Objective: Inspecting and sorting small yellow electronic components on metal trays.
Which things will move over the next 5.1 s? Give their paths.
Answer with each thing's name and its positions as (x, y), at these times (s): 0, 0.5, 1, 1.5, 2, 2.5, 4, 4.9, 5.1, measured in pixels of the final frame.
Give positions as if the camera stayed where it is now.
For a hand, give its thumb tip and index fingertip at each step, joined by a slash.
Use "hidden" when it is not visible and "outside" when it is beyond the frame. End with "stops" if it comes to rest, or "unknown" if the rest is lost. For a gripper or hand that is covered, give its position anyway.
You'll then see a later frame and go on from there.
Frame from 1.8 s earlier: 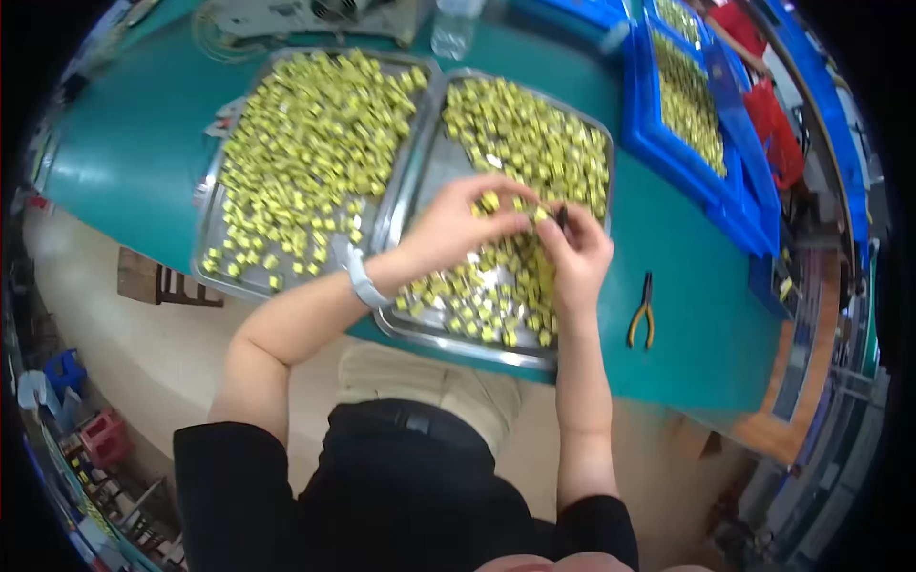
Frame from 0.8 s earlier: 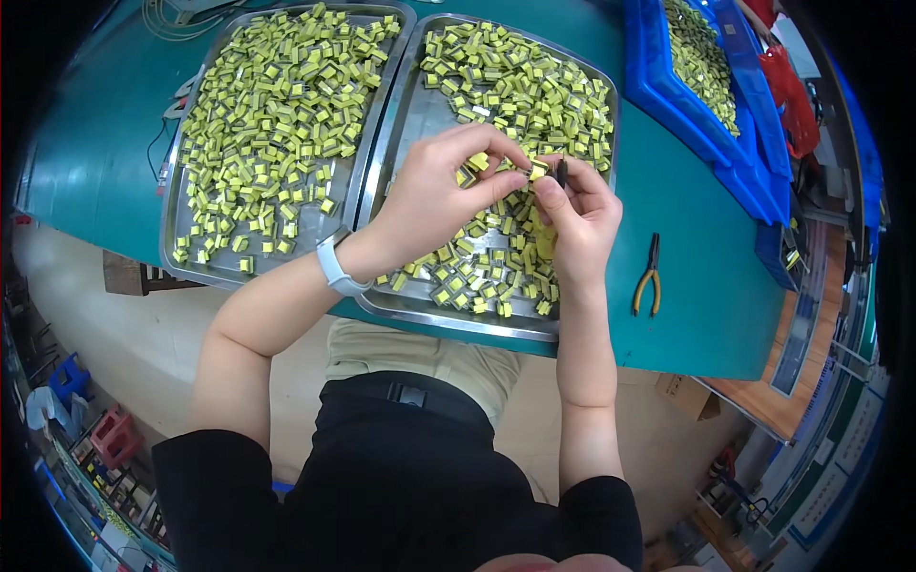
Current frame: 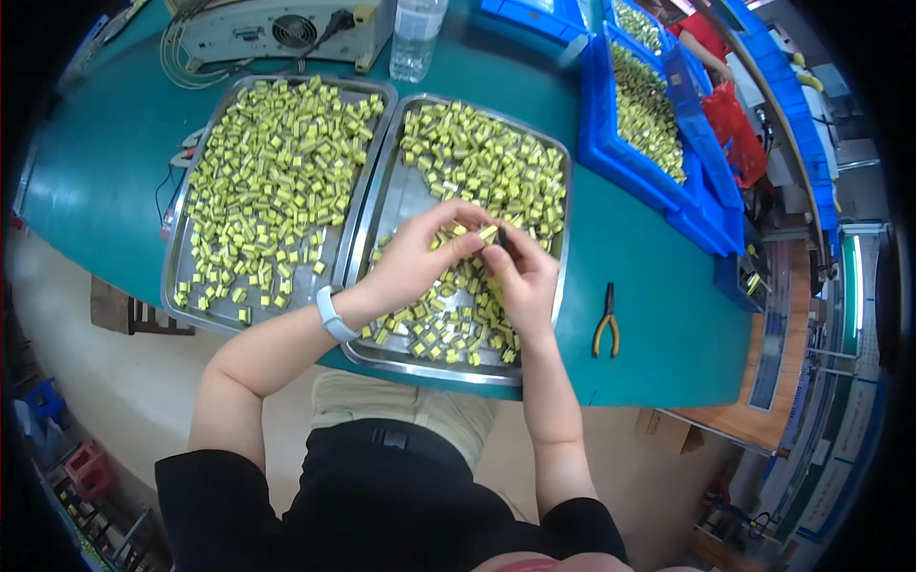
left hand: (482, 242)/(488, 221) (480, 231)/(494, 217) (478, 223)/(485, 212) (483, 235)/(485, 219) (476, 228)/(479, 207) (482, 233)/(483, 210) (468, 208)/(478, 233) (417, 337)/(469, 276) (419, 357)/(478, 312)
right hand: (487, 249)/(491, 221) (481, 247)/(495, 212) (484, 245)/(499, 223) (483, 247)/(496, 228) (493, 244)/(504, 223) (488, 249)/(497, 234) (483, 255)/(490, 234) (507, 237)/(518, 218) (505, 236)/(517, 216)

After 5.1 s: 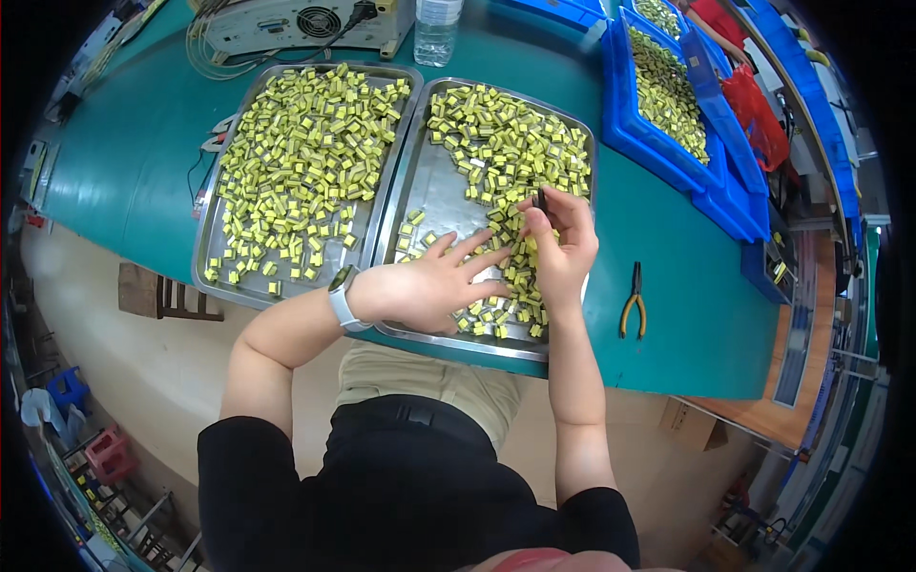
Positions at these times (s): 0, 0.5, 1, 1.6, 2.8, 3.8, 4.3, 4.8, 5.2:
small yellow electronic component: hidden hidden hidden hidden (498, 205) (509, 220) stops
left hand: (447, 332)/(505, 287) (444, 258)/(500, 221) (414, 278)/(465, 220) (446, 207)/(461, 177) (494, 219)/(500, 194) (502, 231)/(504, 204) (501, 232)/(505, 205) (496, 213)/(498, 190) (496, 213)/(502, 197)
right hand: (531, 210)/(543, 192) (533, 208)/(544, 190) (529, 210)/(542, 192) (528, 211)/(541, 193) (521, 217)/(531, 195) (516, 222)/(525, 200) stops

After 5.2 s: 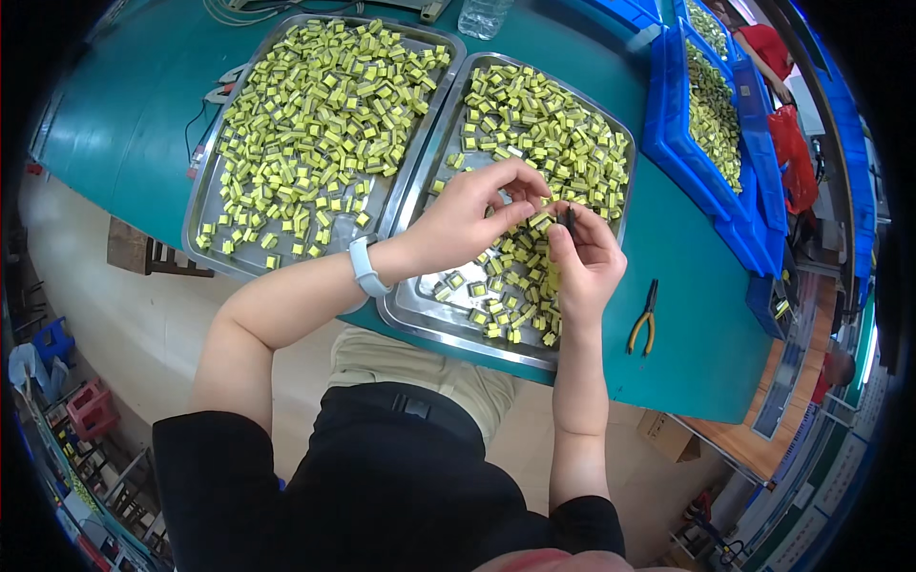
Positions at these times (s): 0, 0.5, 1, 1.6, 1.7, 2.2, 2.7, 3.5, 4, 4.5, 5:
left hand: (533, 213)/(542, 196) (533, 208)/(537, 191) (530, 213)/(538, 192) (528, 217)/(536, 198) (528, 221)/(535, 201) (531, 216)/(534, 195) (531, 216)/(533, 195) (525, 218)/(530, 202) (526, 222)/(531, 210) (522, 219)/(514, 212) (519, 214)/(515, 213)
right hand: (553, 228)/(563, 203) (548, 230)/(562, 208) (546, 229)/(559, 210) (546, 226)/(562, 205) (550, 226)/(565, 205) (550, 227)/(565, 205) (547, 230)/(560, 209) (542, 228)/(555, 211) (543, 227)/(556, 211) (543, 225)/(559, 207) (531, 230)/(547, 208)

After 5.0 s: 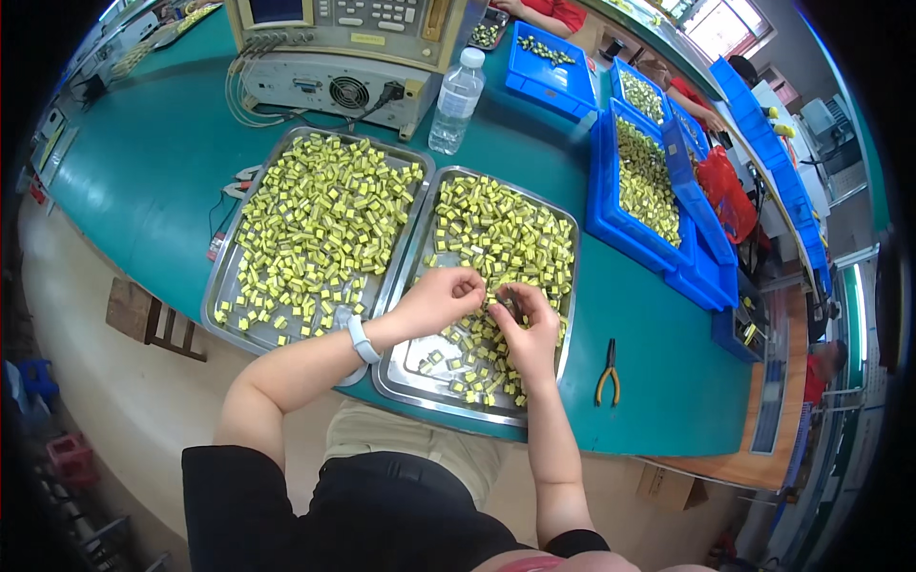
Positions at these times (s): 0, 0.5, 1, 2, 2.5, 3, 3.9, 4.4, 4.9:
small yellow electronic component: (492, 299) (502, 301) (502, 302) (495, 303) (494, 307) (503, 300) (493, 273) (498, 281) (490, 280)
left hand: (483, 297)/(480, 297) (488, 302)/(486, 295) (488, 302)/(486, 296) (480, 306)/(480, 300) (477, 289)/(476, 282) (494, 302)/(494, 294) (491, 281)/(493, 264) (493, 288)/(498, 271) (482, 269)/(497, 274)
right hand: (493, 309)/(505, 290) (508, 301)/(514, 284) (509, 303)/(512, 286) (497, 308)/(504, 297) (497, 312)/(503, 297) (505, 308)/(511, 293) (505, 302)/(519, 276) (498, 306)/(507, 279) (503, 307)/(507, 282)

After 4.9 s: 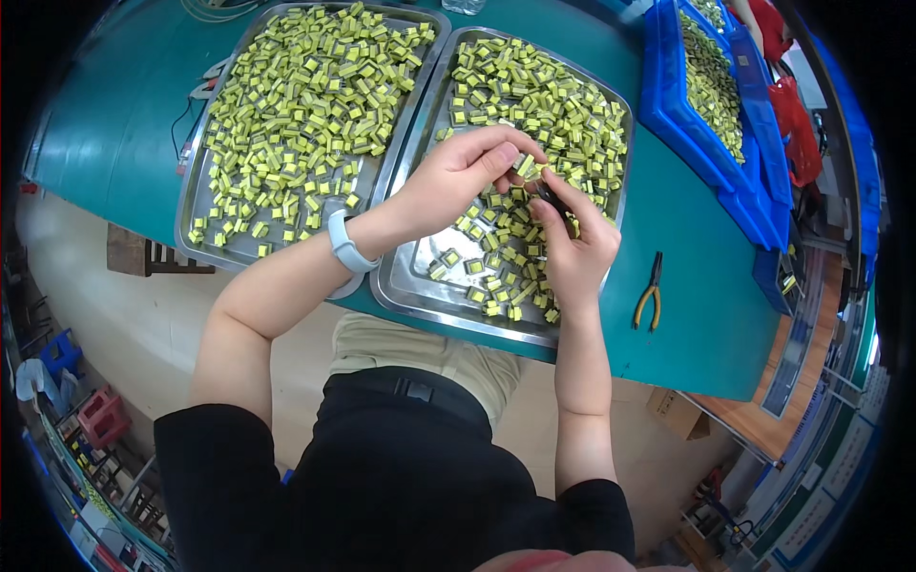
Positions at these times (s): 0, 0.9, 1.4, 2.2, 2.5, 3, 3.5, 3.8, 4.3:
left hand: (516, 152)/(536, 160) (524, 162)/(541, 175) (451, 274)/(443, 234) (521, 207)/(518, 188) (511, 201)/(514, 183) (514, 191)/(523, 171) (512, 192)/(524, 182) (516, 196)/(525, 185) (519, 204)/(528, 189)

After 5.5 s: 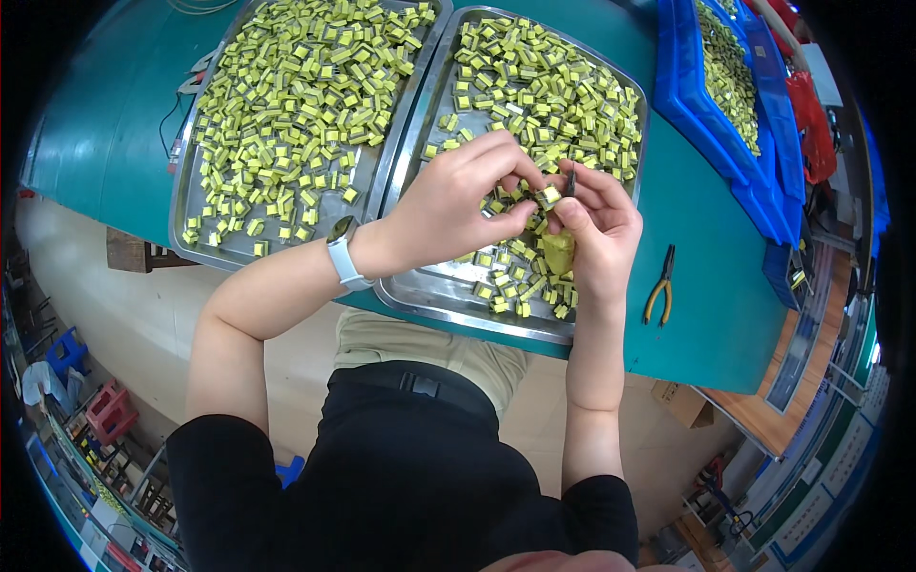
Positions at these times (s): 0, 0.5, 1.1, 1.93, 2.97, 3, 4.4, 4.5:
yellow-handled tool with black tip: (570, 187) (570, 186) (571, 186) (569, 189) (580, 204) (580, 203) (564, 204) (565, 204)
small yellow electronic component: (548, 197) (549, 197) (550, 196) (544, 193) (550, 197) (550, 197) (523, 178) (522, 178)
left hand: (528, 207)/(536, 188) (531, 210)/(540, 187) (532, 211)/(539, 187) (531, 209)/(536, 184) (530, 202)/(532, 208) (531, 204)/(533, 209) (530, 204)/(518, 172) (531, 205)/(517, 173)
right hand: (560, 199)/(565, 165) (563, 201)/(564, 165) (563, 199)/(567, 164) (552, 199)/(567, 165) (554, 209)/(579, 177) (554, 208)/(579, 177) (548, 201)/(557, 181) (547, 202)/(555, 182)

